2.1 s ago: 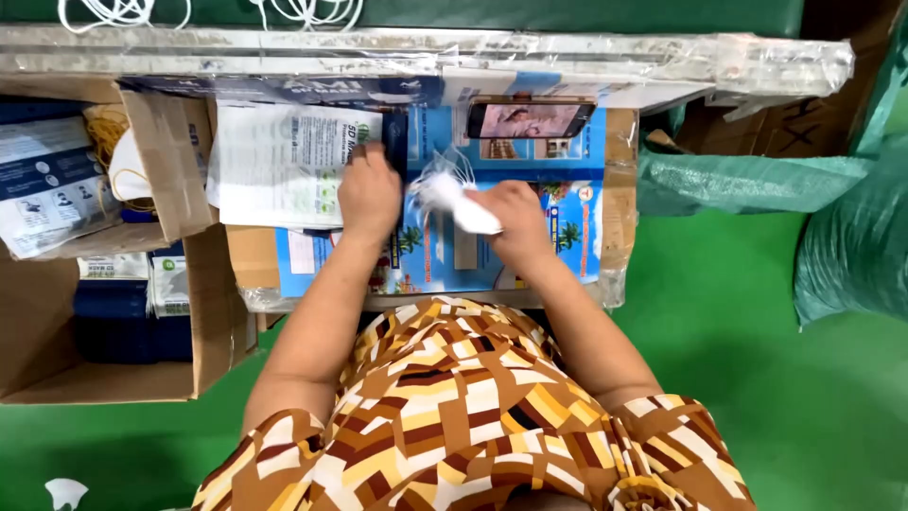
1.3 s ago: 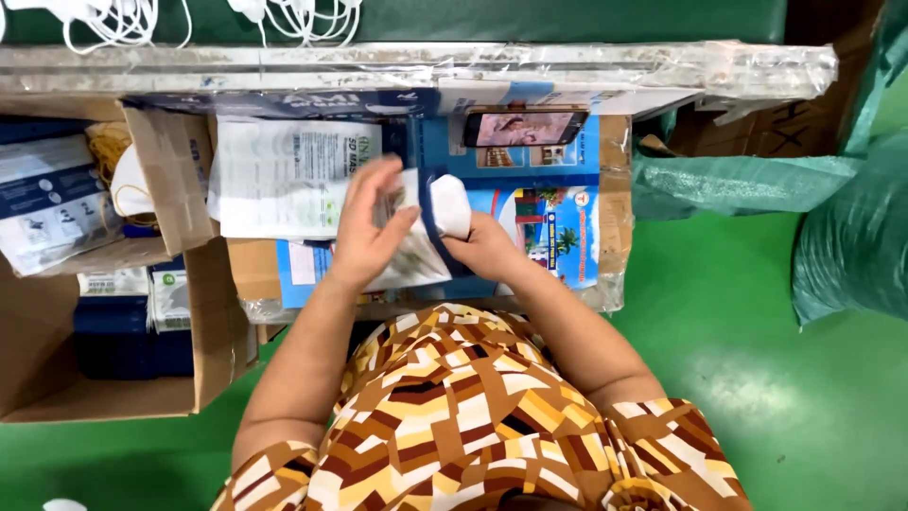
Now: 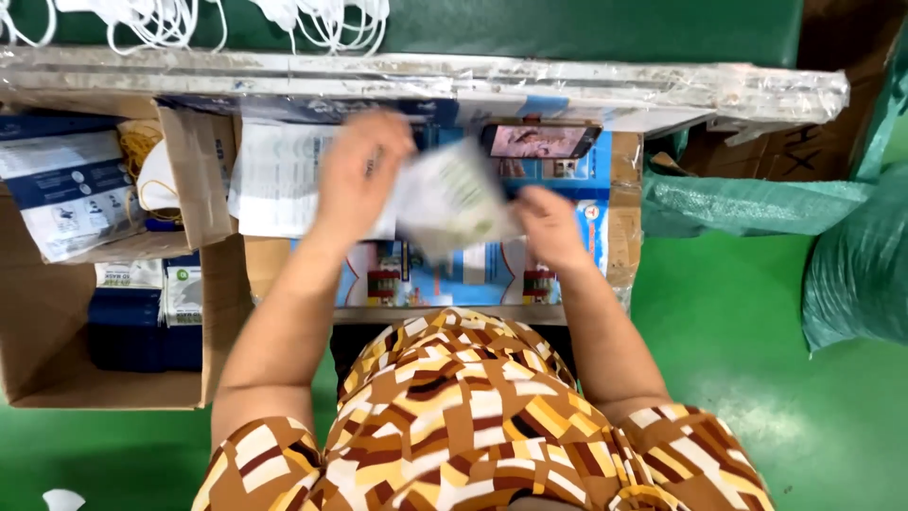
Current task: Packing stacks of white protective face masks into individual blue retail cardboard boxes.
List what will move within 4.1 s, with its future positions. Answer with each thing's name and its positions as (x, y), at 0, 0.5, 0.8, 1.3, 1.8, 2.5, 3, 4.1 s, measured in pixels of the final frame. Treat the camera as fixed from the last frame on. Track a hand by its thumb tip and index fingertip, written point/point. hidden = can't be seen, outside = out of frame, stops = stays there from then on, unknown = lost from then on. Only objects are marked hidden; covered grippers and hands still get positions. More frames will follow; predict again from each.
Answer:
stack of white face masks: (324, 17) (435, 146) (482, 200) (476, 218) (468, 235) (489, 209) (443, 222) (448, 223)
white and navy mask pouch: (295, 180) (295, 180) (295, 180) (295, 180) (295, 180) (347, 168) (397, 173) (433, 258)
right hand: (515, 213)/(514, 210) (521, 207)/(518, 181) (500, 216)/(511, 179) (466, 245)/(485, 193) (463, 238)/(469, 207) (496, 226)/(502, 206) (453, 244)/(457, 214) (462, 252)/(452, 236)

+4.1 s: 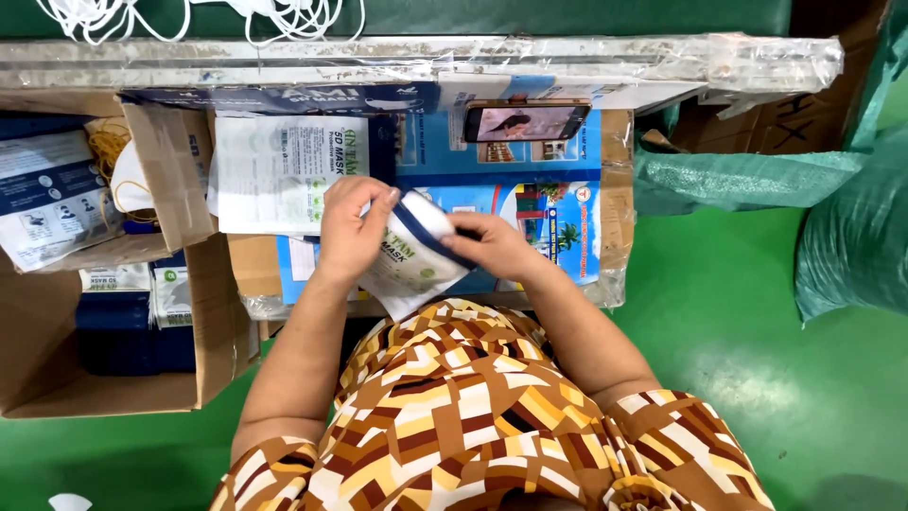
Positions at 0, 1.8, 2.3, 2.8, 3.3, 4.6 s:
white and navy mask pouch: (409, 258) outside hidden hidden hidden hidden
stack of white face masks: (291, 14) hidden (419, 169) (431, 184) (456, 212) (495, 197)
right hand: (445, 244)/(434, 229) (500, 187)/(491, 168) (458, 191)/(466, 154) (462, 205)/(465, 171) (448, 233)/(445, 208) (507, 193)/(509, 193)

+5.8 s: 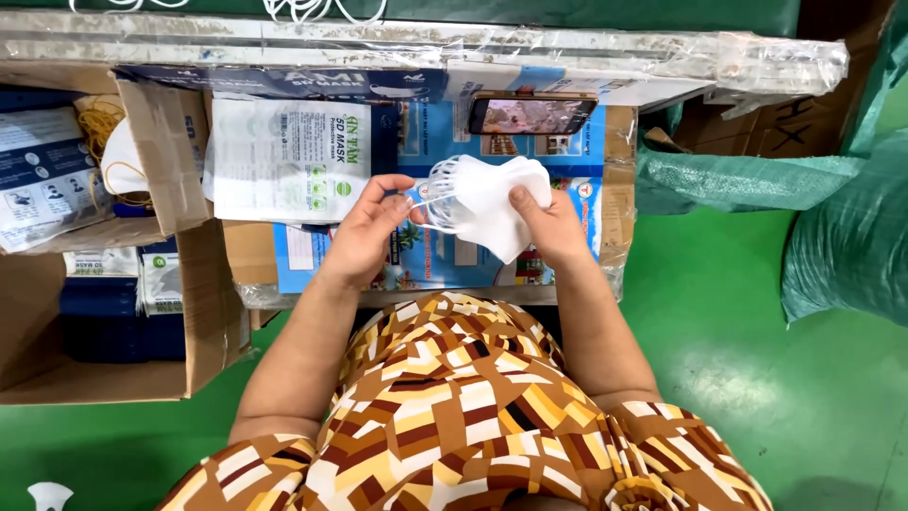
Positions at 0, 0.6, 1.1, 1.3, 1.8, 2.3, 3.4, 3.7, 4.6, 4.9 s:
stack of white face masks: (485, 203) (493, 181) (492, 186) (494, 185) (513, 157) (492, 171) (477, 192) (470, 209) (463, 215) (457, 208)
left hand: (405, 204)/(413, 186) (477, 281)/(478, 206) (525, 326)/(541, 257) (522, 320)/(540, 260) (463, 248)/(457, 217) (484, 248)/(461, 199) (384, 188)/(383, 143) (390, 185)/(389, 149) (404, 202)/(415, 158) (381, 178)/(373, 154)
right hand: (516, 191)/(504, 196) (529, 196)/(517, 181) (526, 183)/(495, 169) (531, 178)/(498, 169) (552, 166)/(536, 149) (529, 177)/(513, 162) (509, 192)/(493, 183) (503, 199)/(489, 193) (472, 222)/(462, 202) (472, 218)/(464, 197)

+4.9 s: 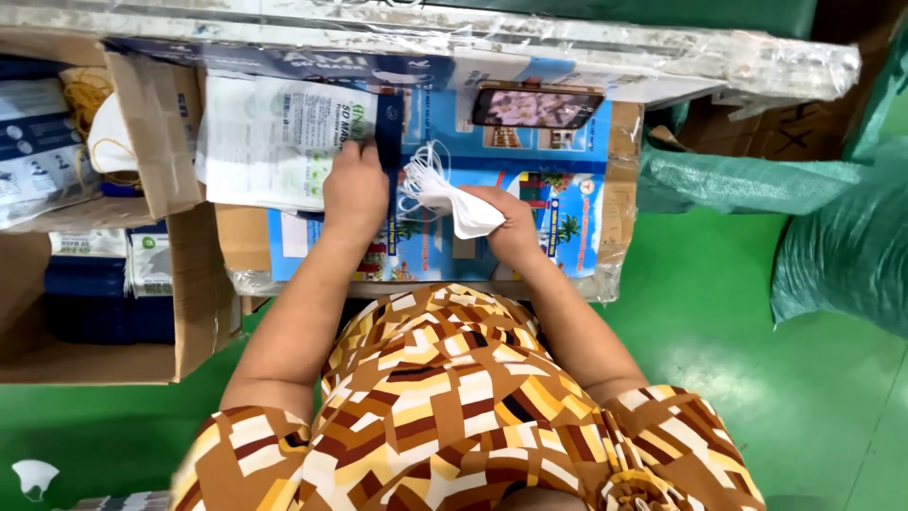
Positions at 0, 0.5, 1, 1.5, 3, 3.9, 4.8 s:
stack of white face masks: (457, 202) (434, 212) (434, 175) hidden hidden hidden hidden
white and navy mask pouch: (298, 142) (338, 131) (353, 166) (416, 240) outside hidden hidden
stack of white face masks: hidden outside outside outside hidden (468, 210) (473, 207)
white and navy mask pouch: hidden hidden (331, 125) (331, 125) (331, 125) (331, 125) (340, 146)
left hand: (380, 170)/(372, 144) (382, 153)/(372, 152) (410, 190)/(400, 187) (422, 195)/(421, 193) unknown
right hand: (472, 212)/(464, 190) (447, 217)/(447, 188) (429, 206)/(427, 199) (436, 244)/(430, 235) (528, 188)/(519, 170) (453, 233)/(461, 186) (488, 225)/(482, 201)

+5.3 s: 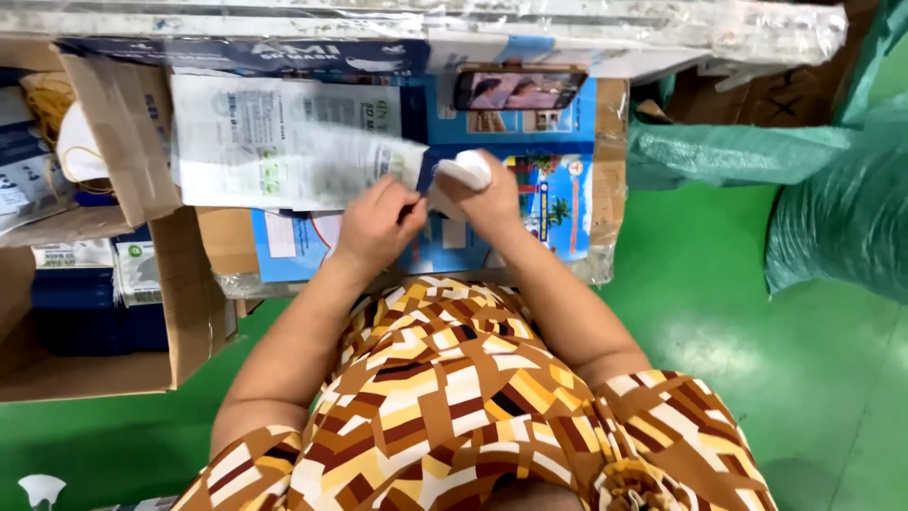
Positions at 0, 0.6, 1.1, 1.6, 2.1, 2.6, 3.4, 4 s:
stack of white face masks: (463, 176) (452, 191) hidden hidden hidden hidden hidden hidden
white and navy mask pouch: (362, 168) (408, 228) (432, 238) outside hidden hidden hidden hidden
stack of white face masks: hidden hidden hidden hidden (438, 75) (450, 194) (533, 276) (425, 233)
white and navy mask pouch: (333, 108) (333, 108) (333, 108) (333, 108) (333, 108) (333, 108) (349, 136) (350, 131)
left hand: (420, 199)/(409, 199) (432, 191)/(427, 187) (435, 208)/(433, 199) outside (414, 86)/(416, 55) (431, 225)/(446, 151) (415, 166)/(414, 126) (408, 154)/(396, 151)
right hand: (444, 183)/(451, 172) (437, 237)/(431, 227) (453, 210)/(451, 205) (552, 158)/(533, 138) (525, 166)/(510, 128) (445, 217)/(470, 158) (526, 239)/(507, 213) (449, 227)/(450, 195)

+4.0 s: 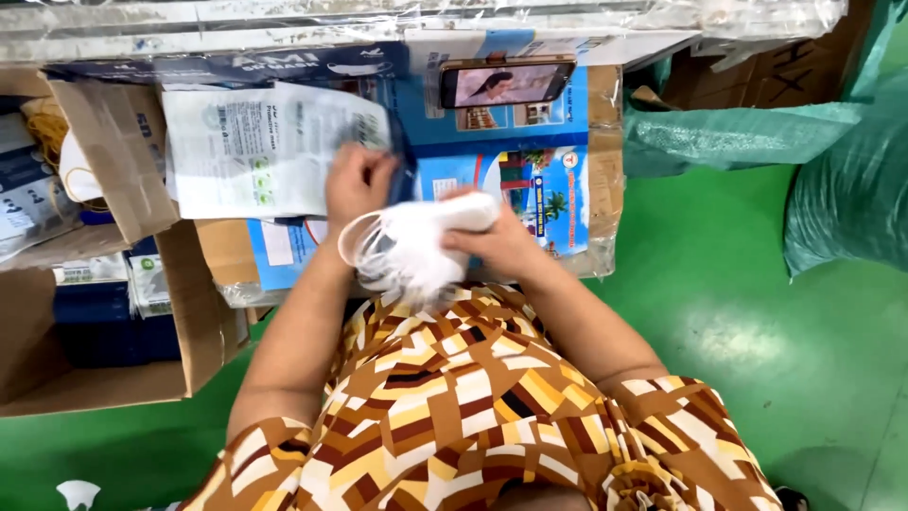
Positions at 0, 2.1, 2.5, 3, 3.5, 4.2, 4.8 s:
white and navy mask pouch: (333, 146) outside hidden hidden hidden hidden hidden
stack of white face masks: hidden hidden (438, 158) (438, 183) (437, 198) (473, 177) (425, 205)
white and navy mask pouch: hidden (224, 167) (224, 167) (224, 167) (224, 167) (231, 165) (247, 163)
left hand: (399, 163)/(386, 160) outside (410, 185)/(407, 137) (415, 216)/(422, 176) (422, 214)/(423, 149) (347, 168)/(324, 135) (347, 158)/(336, 139)
right hand: (443, 234)/(441, 202) (532, 163)/(516, 144) (469, 183)/(481, 127) (438, 233)/(480, 146) (427, 220)/(441, 157) (493, 200)/(479, 172) (453, 219)/(429, 187)

